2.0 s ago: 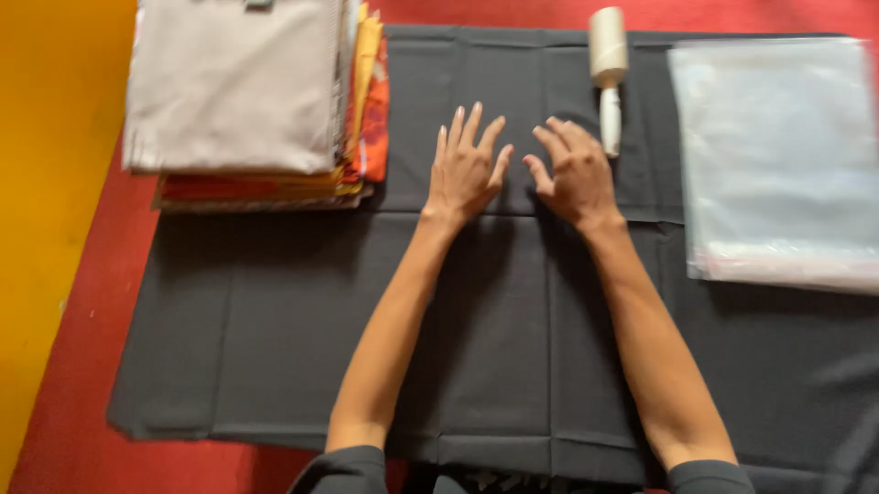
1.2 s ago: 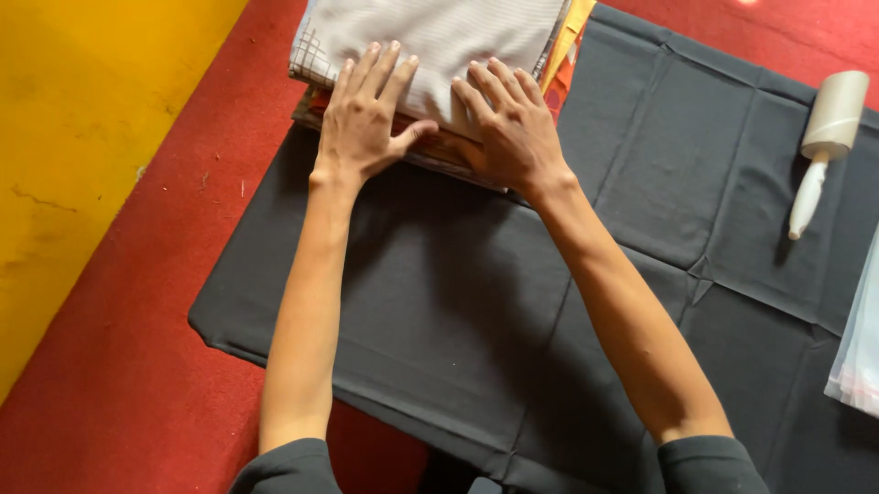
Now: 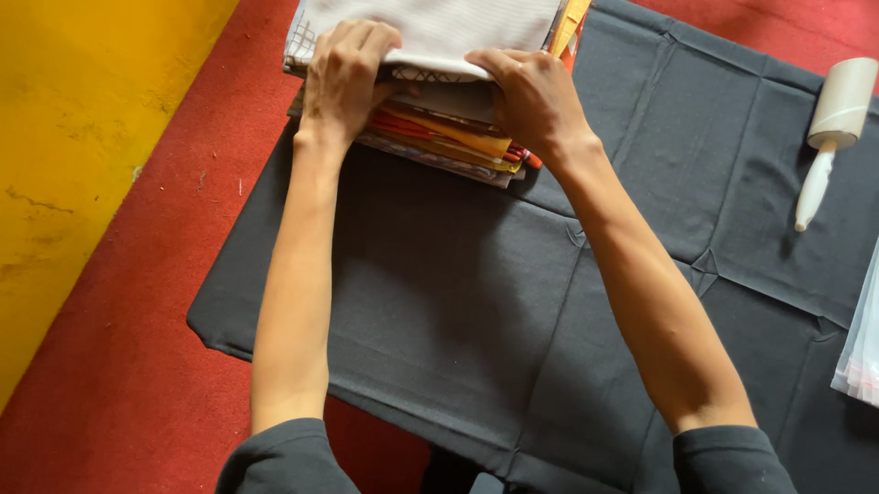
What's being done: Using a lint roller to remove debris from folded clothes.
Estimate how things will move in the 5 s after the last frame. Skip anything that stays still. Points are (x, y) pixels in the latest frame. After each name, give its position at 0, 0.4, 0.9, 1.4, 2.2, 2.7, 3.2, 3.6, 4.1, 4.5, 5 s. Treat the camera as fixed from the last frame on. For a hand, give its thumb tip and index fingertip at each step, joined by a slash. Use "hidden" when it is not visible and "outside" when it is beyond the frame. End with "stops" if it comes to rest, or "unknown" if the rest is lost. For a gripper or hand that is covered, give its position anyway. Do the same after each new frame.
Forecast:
folded pale pink cloth with tag: (429, 33) (485, 45) (796, 233) (791, 298) (741, 318) (761, 319) (781, 340) stops
lint roller with white handle: (834, 130) (834, 130) (834, 130) (834, 130) (834, 130) (834, 130) (834, 130) (851, 153) (870, 224) (843, 284) (786, 247)
left hand: (386, 75)/(397, 42) (392, 61)/(421, 27) (665, 250)/(687, 244) (634, 343)/(646, 331) (627, 191)/(643, 159) (631, 185)/(612, 148) (639, 182)/(689, 154) (710, 447)/(755, 426) (726, 400)/(718, 410) (763, 482)/(796, 425) (735, 446)/(785, 419)
right hand: (502, 89)/(472, 54) (616, 64)/(581, 34) (851, 306)/(834, 288) (823, 417)/(786, 384) (792, 268)/(838, 241) (804, 259)/(836, 222) (866, 209)/outside (862, 189)/(859, 192) outside outside (836, 268)/(819, 254)

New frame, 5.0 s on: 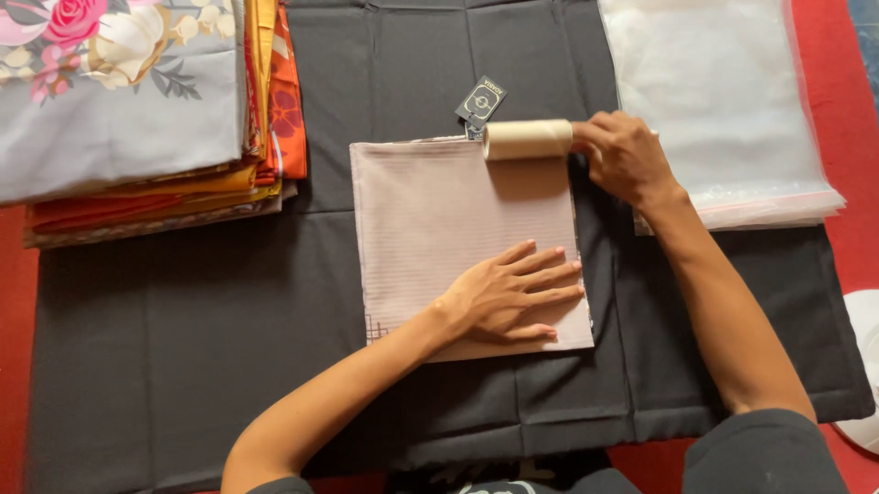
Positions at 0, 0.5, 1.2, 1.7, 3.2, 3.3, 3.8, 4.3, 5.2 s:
lint roller with white handle: (547, 139) (550, 201) (539, 199) (542, 144) (538, 194) (537, 199) (503, 158) (459, 137) (466, 154)
left hand: (553, 335)/(581, 290) (549, 334)/(579, 291) (548, 334)/(578, 291) (549, 335)/(579, 291) (549, 334)/(579, 291) (549, 334)/(578, 290) (545, 324)/(566, 282) (516, 319)/(541, 275) (515, 321)/(540, 276)
right hand: (582, 138)/(565, 133) (588, 199)/(578, 202) (575, 197)/(563, 194) (580, 152)/(559, 146) (583, 190)/(566, 189) (578, 198)/(561, 192) (546, 167)/(543, 161) (505, 139)/(497, 138) (508, 153)/(510, 161)

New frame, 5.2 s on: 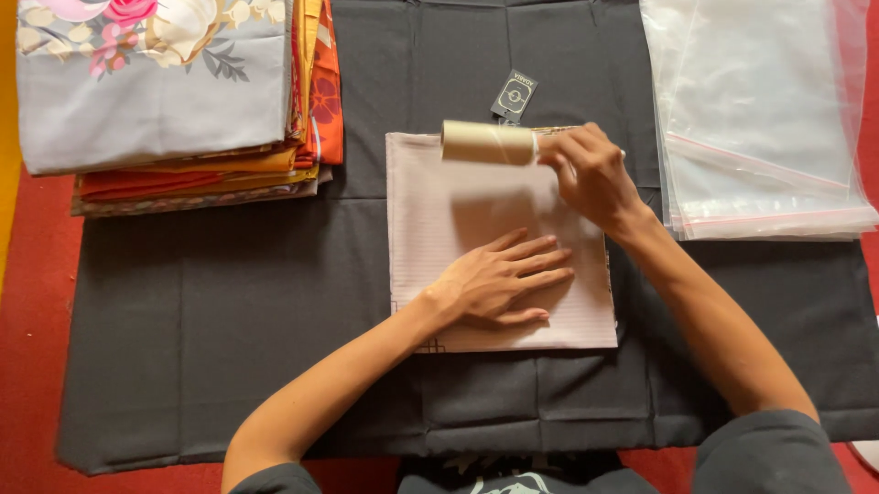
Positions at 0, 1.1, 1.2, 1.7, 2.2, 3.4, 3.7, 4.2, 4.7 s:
lint roller with white handle: (508, 145) (502, 146) (503, 131) (509, 184) (511, 179) (509, 135) (507, 187) (465, 161) (431, 129)
left hand: (542, 315)/(569, 272) (546, 316)/(570, 273) (546, 317)/(572, 274) (544, 316)/(567, 274) (545, 316)/(567, 273) (545, 316)/(571, 273) (545, 317)/(568, 274) (520, 306)/(538, 259) (497, 316)/(515, 268)
right hand: (544, 149)/(545, 157) (546, 152)/(540, 161) (547, 136)/(540, 145) (558, 183)/(548, 193) (561, 181)/(553, 193) (554, 143)/(548, 148) (557, 187)/(546, 197) (506, 167)/(504, 168) (469, 135)/(469, 139)

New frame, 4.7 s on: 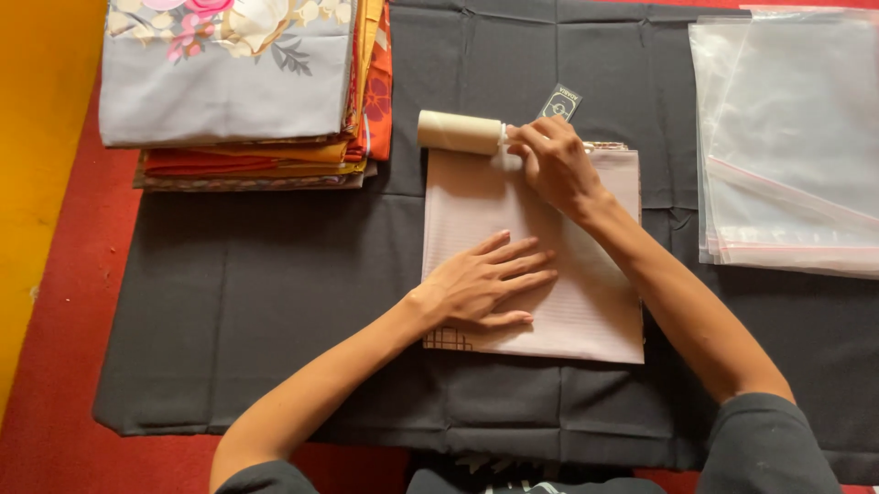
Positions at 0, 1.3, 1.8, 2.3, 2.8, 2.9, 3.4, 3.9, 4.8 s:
lint roller with white handle: (478, 134) (472, 143) (478, 174) (482, 208) (481, 177) (481, 212) (480, 161) (478, 135) (520, 141)
right hand: (514, 143)/(514, 146) (510, 148)/(510, 155) (520, 178)/(517, 186) (526, 206)/(523, 217) (525, 183)/(524, 190) (526, 211)/(525, 218) (524, 169)/(521, 175) (517, 143)/(514, 149) (554, 160)/(551, 148)

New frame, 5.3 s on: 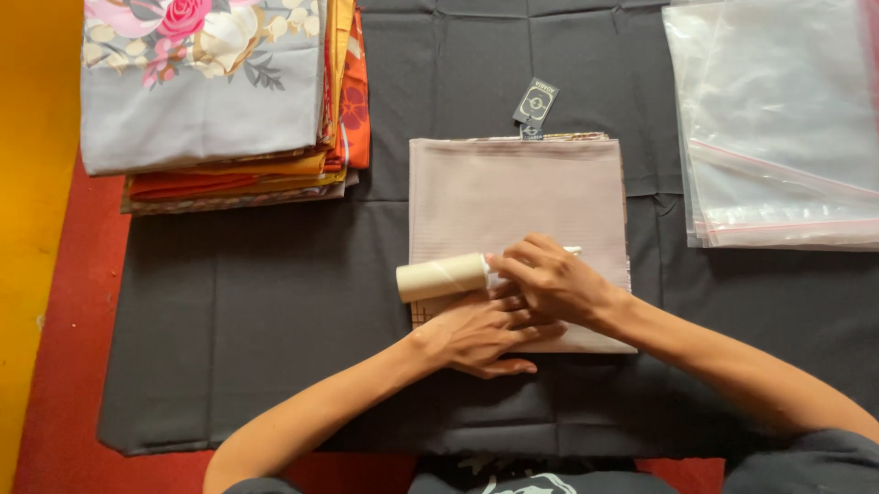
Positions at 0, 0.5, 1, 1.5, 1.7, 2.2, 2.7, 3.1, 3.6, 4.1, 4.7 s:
lint roller with white handle: (461, 273) (463, 232) (465, 191) (465, 225) (466, 199) (470, 210) (471, 258) (471, 212) (468, 196) (470, 249) (473, 259)
right hand: (500, 266)/(490, 263) (515, 234)/(501, 236) (512, 194)/(497, 194) (512, 226)/(493, 223) (516, 204)/(500, 202) (520, 213)/(504, 210) (521, 254)/(504, 253) (518, 216)/(510, 219) (515, 201)/(504, 203) (518, 245)/(503, 244) (522, 258)/(506, 259)

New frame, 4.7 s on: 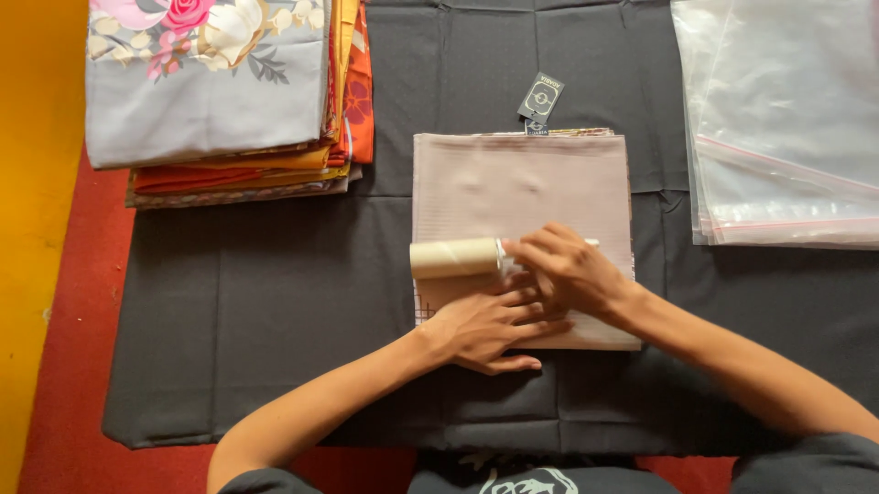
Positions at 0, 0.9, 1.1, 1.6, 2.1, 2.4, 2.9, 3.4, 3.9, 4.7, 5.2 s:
lint roller with white handle: (474, 255) (535, 218) (537, 176) (537, 212) (543, 263) (542, 189) (544, 248) (548, 236) (547, 181) (551, 199) (548, 181)
left hand: (539, 369)/(560, 326) (569, 378)/(603, 334) (569, 379)/(607, 335) (570, 379)/(607, 334) (570, 375)/(602, 333) (571, 380)/(610, 334) stops
right hand: (523, 254)/(507, 255) (587, 220)/(573, 225) (583, 184)/(574, 186) (586, 213)/(577, 222) (603, 259)/(578, 268) (593, 191)/(579, 197) (596, 244)/(584, 253) (603, 237)/(589, 245) (599, 183)/(584, 188) (607, 203)/(588, 209) (595, 184)/(579, 185)

